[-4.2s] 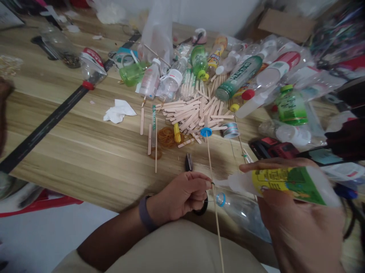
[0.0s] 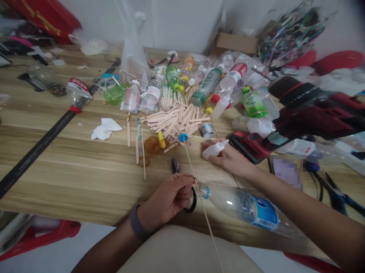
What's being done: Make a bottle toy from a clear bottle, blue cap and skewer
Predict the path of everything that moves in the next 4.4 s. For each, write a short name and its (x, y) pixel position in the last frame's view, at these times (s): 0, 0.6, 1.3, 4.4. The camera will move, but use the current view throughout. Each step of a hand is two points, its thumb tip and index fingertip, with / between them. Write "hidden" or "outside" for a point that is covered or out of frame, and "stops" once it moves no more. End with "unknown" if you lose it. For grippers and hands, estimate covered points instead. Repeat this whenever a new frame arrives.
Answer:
wooden skewer with blue cap: (199, 193) (203, 190) (204, 182) (202, 178)
left hand: (198, 181)/(180, 186) (204, 181)/(188, 186) (211, 169)/(187, 181) (199, 160)/(194, 162)
right hand: (205, 158)/(210, 149) (223, 202)/(239, 222) (202, 211)/(214, 234) unknown

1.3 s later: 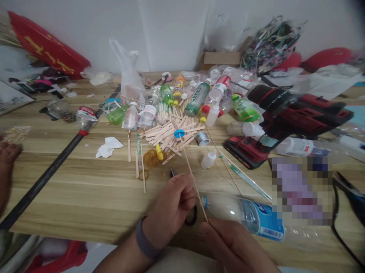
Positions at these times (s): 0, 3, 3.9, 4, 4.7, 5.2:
wooden skewer with blue cap: (197, 190) (194, 186) (184, 186) (184, 186) (189, 189) (190, 189)
left hand: (199, 176)/(181, 191) (189, 168)/(187, 171) (185, 164)/(181, 167) (186, 165)/(181, 168) (188, 163)/(186, 167) (188, 163)/(184, 171)

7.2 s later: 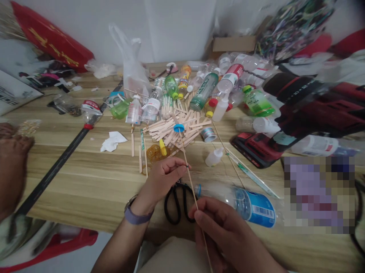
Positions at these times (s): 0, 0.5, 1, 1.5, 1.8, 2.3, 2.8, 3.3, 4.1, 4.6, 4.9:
glue bottle with yellow-green label: (214, 157) (214, 157) (214, 157) (214, 157) (214, 157) (214, 157) (214, 157) (214, 157) (222, 160) (234, 166) (218, 153)
wooden skewer with blue cap: (192, 186) (191, 182) (193, 182) (195, 189) (199, 199) (208, 204) (197, 202) (186, 195) (184, 190) (187, 192) (188, 194)
left hand: (189, 166)/(190, 168) (187, 162)/(194, 161) (189, 164)/(191, 165) (197, 161)/(193, 165) (197, 168)/(194, 172) (192, 174)/(191, 178) (193, 174)/(190, 179) (185, 173)/(182, 178) (184, 174)/(182, 176) (184, 175)/(183, 177) (185, 177)/(184, 178)
right hand: (189, 208)/(191, 222) (192, 205)/(189, 209) (190, 208)/(193, 211) (203, 182)/(200, 173) (197, 172)/(192, 172) (200, 176)/(196, 178) (196, 179)/(198, 189) (212, 173)/(212, 168) (220, 168)/(224, 164) (230, 170)/(231, 160) (214, 156)/(216, 155)

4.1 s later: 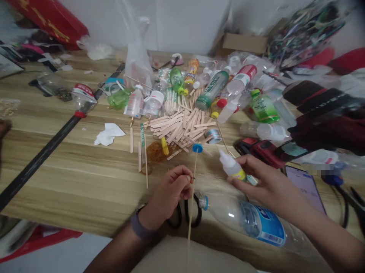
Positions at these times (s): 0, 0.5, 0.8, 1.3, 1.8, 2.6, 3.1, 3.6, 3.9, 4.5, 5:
glue bottle with yellow-green label: (233, 168) (252, 178) (239, 163) (229, 161) (227, 161) (234, 167) (233, 165) (236, 167) (241, 169) (233, 170) (231, 167)
wooden skewer with blue cap: (192, 197) (195, 199) (196, 201) (196, 202) (196, 203) (198, 203) (199, 202) stops
left hand: (192, 179)/(189, 181) (192, 181)/(190, 182) (192, 182)/(191, 183) (193, 181)/(192, 182) (195, 182)/(192, 183) (197, 182)/(191, 183) (198, 184)/(191, 187) (198, 187)/(188, 190) (199, 186)/(190, 189) (199, 187)/(192, 190) (198, 188)/(192, 191)
right hand: (230, 176)/(232, 171) (247, 181)/(243, 169) (233, 166)/(231, 163) (217, 163)/(221, 164) (216, 162)/(219, 164) (229, 166)/(228, 161) (227, 165)/(227, 162) (228, 169)/(227, 162) (231, 173)/(232, 163) (223, 174)/(226, 166) (220, 170)/(222, 164)

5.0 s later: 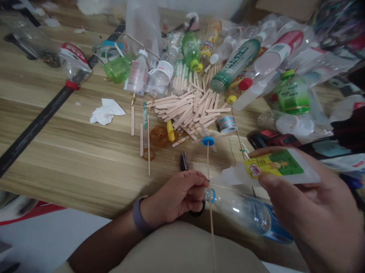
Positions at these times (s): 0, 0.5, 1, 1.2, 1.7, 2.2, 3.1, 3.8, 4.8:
glue bottle with yellow-green label: (269, 168) (277, 171) (276, 170) (279, 171) (274, 168) (266, 167) (265, 170) (276, 170) (271, 173)
wooden skewer with blue cap: (210, 196) (207, 196) (204, 195) (202, 194) (203, 196) stops
left hand: (209, 183)/(201, 185) (208, 186)/(202, 185) (205, 179)/(201, 182) (201, 179)/(199, 183) (197, 182)/(198, 186) (197, 182)/(200, 188) (197, 181)/(200, 187) (198, 183)/(201, 189) (200, 183)/(201, 190)
right hand: (248, 169)/(251, 161) (258, 170)/(260, 162) (254, 170)/(256, 161) (258, 171)/(260, 162) (252, 172)/(257, 162) (248, 167)/(250, 157) (250, 170)/(248, 158) (257, 170)/(257, 164) (249, 169)/(250, 166)

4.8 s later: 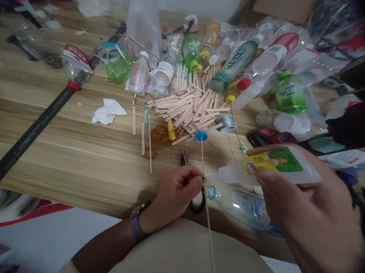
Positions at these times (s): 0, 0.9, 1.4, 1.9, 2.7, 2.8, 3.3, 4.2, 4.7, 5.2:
glue bottle with yellow-green label: (268, 166) (270, 167) (268, 169) (271, 170) (267, 170) (284, 170) (270, 170) (273, 171) (282, 172) (294, 168)
right hand: (248, 163)/(249, 160) (250, 164)/(253, 162) (249, 165)/(254, 163) (249, 164)/(255, 160) (259, 165)/(265, 161) (264, 163)/(270, 159) (251, 166)/(252, 162) (253, 166)/(258, 162) (261, 165)/(265, 160) unknown

